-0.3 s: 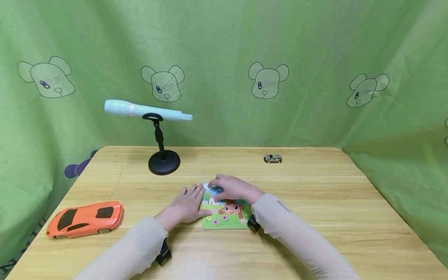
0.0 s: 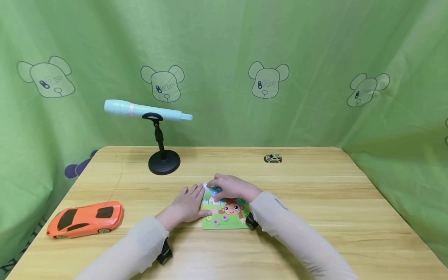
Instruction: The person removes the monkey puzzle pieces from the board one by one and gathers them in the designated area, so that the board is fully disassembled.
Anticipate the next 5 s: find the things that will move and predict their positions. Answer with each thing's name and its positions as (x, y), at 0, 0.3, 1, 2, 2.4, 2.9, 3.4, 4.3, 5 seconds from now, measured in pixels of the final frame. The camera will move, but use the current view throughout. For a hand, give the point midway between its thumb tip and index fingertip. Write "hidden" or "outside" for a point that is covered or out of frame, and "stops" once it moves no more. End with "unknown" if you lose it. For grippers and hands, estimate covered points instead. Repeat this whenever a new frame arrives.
puzzle piece with leaves and cloud: (214, 191) (214, 191) (215, 189) (218, 189) (227, 180) (258, 180) (267, 184) stops
right hand: (221, 192) (220, 192) (220, 190) (229, 183) (242, 176) (272, 174) (279, 177) (276, 174) (241, 185)

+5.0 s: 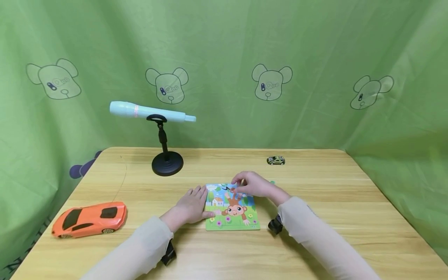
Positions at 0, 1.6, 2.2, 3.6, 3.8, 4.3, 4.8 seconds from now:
puzzle piece with branch and monkey tail: (230, 191) (230, 189) (231, 189) (246, 181) (261, 178) (289, 184) (297, 186)
right hand: (244, 187) (235, 192) (238, 187) (261, 179) (275, 175) (302, 179) (308, 180)

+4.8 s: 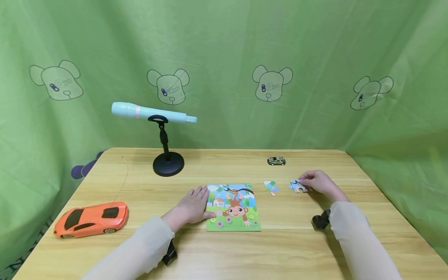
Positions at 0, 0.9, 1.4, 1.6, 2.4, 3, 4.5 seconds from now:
right hand: (309, 181) (306, 176) (279, 175) (267, 181) (251, 199) (251, 199) (259, 181)

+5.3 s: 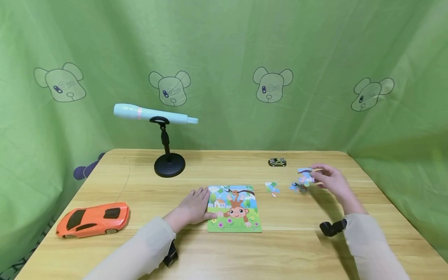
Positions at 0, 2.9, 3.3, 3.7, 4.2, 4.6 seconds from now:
puzzle piece with curved branch and sky: (306, 176) (328, 188) stops
right hand: (319, 171) (269, 175) (247, 190) (235, 202) (233, 204) (233, 206)

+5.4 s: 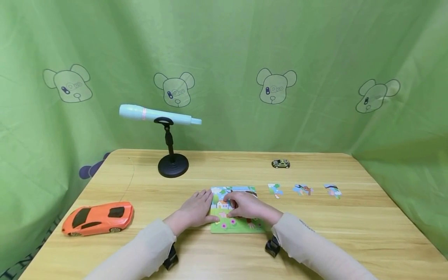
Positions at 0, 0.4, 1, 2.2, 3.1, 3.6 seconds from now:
puzzle piece with house and fence: (223, 206) (224, 206) (224, 206) (272, 202) (283, 212) (283, 212)
right hand: (236, 207) (237, 203) (240, 203) (288, 199) (298, 207) (298, 206)

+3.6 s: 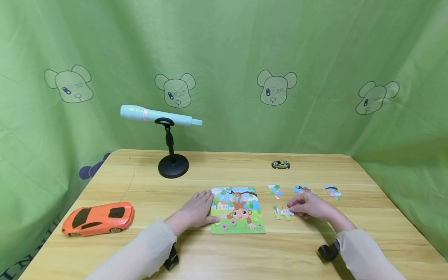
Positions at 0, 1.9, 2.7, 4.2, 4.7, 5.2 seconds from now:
puzzle piece with monkey body and face: (238, 209) (238, 207) (238, 205) (286, 201) (314, 210) (315, 212)
right hand: (298, 207) (245, 204) (246, 202) (302, 191) (325, 202) (326, 206)

